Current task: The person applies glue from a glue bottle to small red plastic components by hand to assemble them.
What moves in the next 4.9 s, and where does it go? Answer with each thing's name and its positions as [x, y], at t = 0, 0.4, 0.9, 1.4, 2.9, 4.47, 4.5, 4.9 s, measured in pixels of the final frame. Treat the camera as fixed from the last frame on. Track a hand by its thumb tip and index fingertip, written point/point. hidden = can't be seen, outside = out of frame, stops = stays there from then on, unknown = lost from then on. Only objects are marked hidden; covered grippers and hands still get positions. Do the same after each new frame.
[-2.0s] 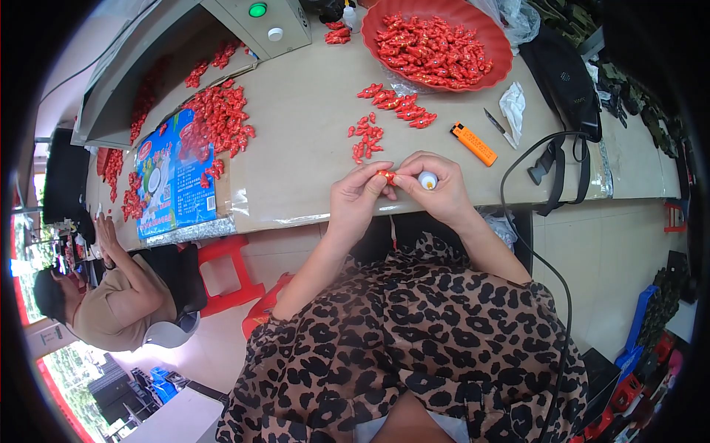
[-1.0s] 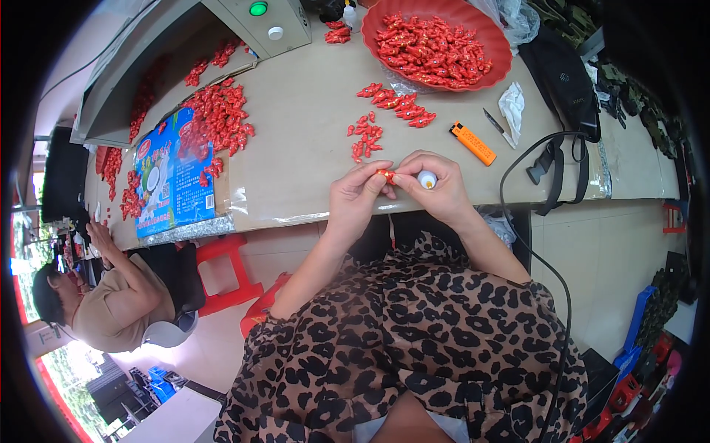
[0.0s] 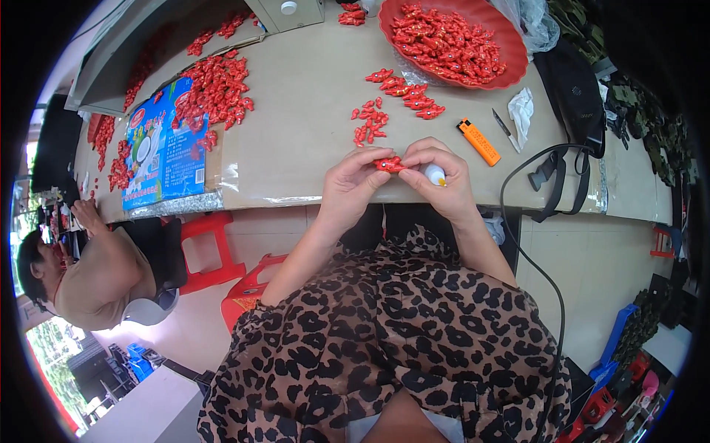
white glue bottle with yellow nozzle: [434, 174] [437, 172] [450, 167] [449, 172] [420, 157] [430, 150] stops
red plastic ornament with gold markings: [389, 165] [392, 166] [385, 148] [370, 70] [364, 69] stops
red plastic ornament with gold markings: hidden hidden hidden hidden [384, 154] hidden hidden [375, 137]
left hand: [388, 175]/[391, 152] [387, 168]/[394, 153] [381, 150]/[385, 136] [372, 74]/[371, 69] [393, 170]/[398, 151] unknown
right hand: [405, 177]/[406, 167] [408, 173]/[408, 169] [416, 164]/[419, 160] [419, 171]/[424, 166] [439, 151]/[414, 140] [422, 158]/[438, 139] stops

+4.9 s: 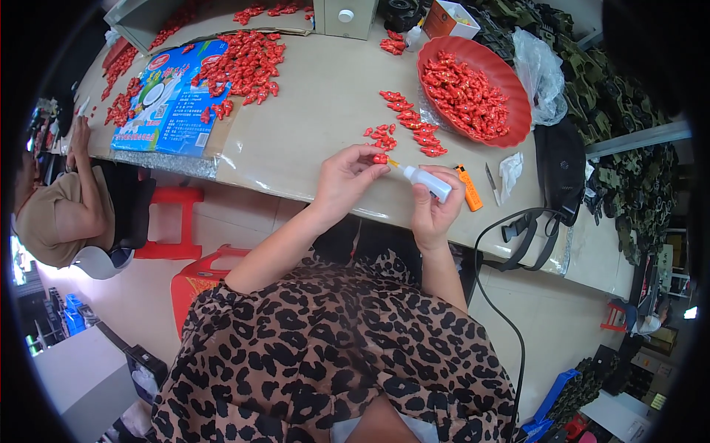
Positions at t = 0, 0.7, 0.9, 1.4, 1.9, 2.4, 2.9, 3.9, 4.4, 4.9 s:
white glue bottle with yellow nozzle: [427, 183] [429, 182] [429, 182] [450, 171] [434, 171] [433, 172] stops
left hand: [385, 168]/[383, 154] [382, 167]/[380, 152] [382, 167]/[380, 152] [376, 154]/[388, 153] [367, 149]/[382, 162] stops
right hand: [420, 187]/[437, 175] [420, 185]/[437, 175] [418, 186]/[438, 176] [456, 173]/[456, 163] [433, 172]/[441, 163] unknown

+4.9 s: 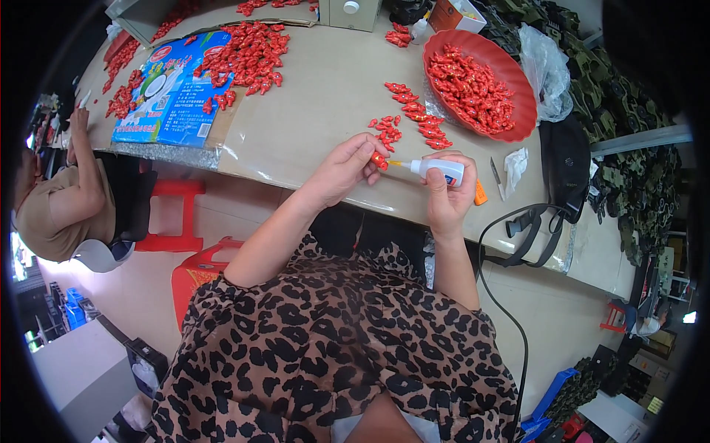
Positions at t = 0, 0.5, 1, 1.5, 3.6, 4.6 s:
left hand: [373, 143]/[386, 157] [377, 151]/[391, 148] [377, 153]/[390, 148] [376, 151]/[390, 148] [373, 150]/[379, 141] unknown
right hand: [434, 170]/[444, 162] [452, 169]/[451, 163] [442, 171]/[448, 166] [439, 172]/[449, 165] [445, 175]/[443, 157] unknown

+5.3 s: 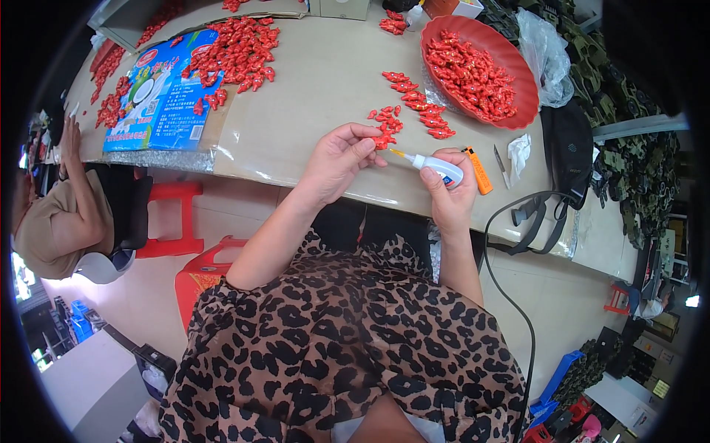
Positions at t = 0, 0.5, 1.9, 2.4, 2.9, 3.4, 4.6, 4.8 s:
white glue bottle with yellow nozzle: [438, 168] [440, 167] [428, 147] [429, 149] [430, 150] [439, 151] [435, 145] [435, 145]
red plastic ornament with gold markings: [379, 143] [379, 142] [364, 137] [364, 143] stops
left hand: [371, 142]/[380, 134] [372, 141]/[379, 135] [352, 128]/[373, 131] [353, 130]/[374, 139] stops
right hand: [426, 171]/[439, 161] [426, 171]/[440, 161] [441, 143]/[435, 130] [441, 144]/[433, 132] [445, 147]/[435, 132] [435, 160]/[442, 143] [434, 146]/[434, 136] [430, 147]/[434, 136]

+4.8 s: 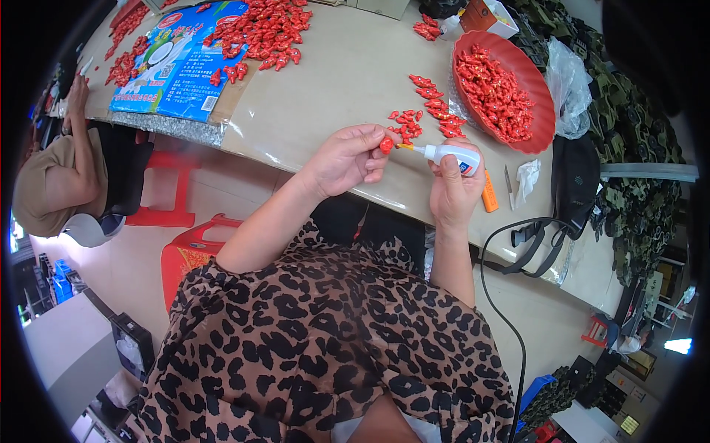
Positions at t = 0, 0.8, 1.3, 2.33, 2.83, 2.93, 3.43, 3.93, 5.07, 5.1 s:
right hand: [449, 157]/[454, 147] [449, 156]/[453, 147] [440, 162]/[449, 153] [456, 165]/[458, 157] [451, 163]/[457, 156] [450, 164]/[457, 157] [450, 164]/[458, 157] [467, 166]/[467, 147] [425, 146]/[430, 141] [426, 146]/[430, 143]

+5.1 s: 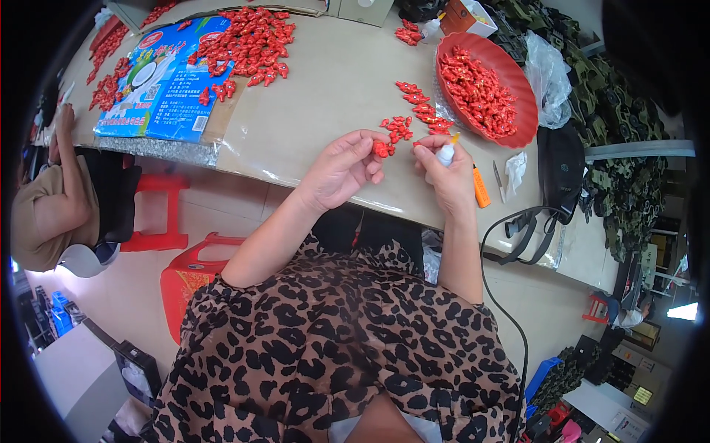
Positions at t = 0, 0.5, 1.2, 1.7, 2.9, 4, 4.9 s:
white glue bottle with yellow nozzle: [445, 155] [427, 179] [422, 182] [428, 179] [426, 177] hidden [425, 177]
red plastic ornament with gold markings: [380, 148] [388, 157] [395, 162] stops
tiny red plastic part: [417, 144] [410, 156] [403, 164] [403, 166] hidden hidden hidden
left hand: [368, 138]/[387, 141] [378, 149]/[394, 149] [384, 154]/[399, 154] stops
right hand: [417, 151]/[420, 147] [418, 160]/[414, 160] [414, 163]/[414, 169] [413, 163]/[414, 172] [407, 164]/[410, 171] unknown

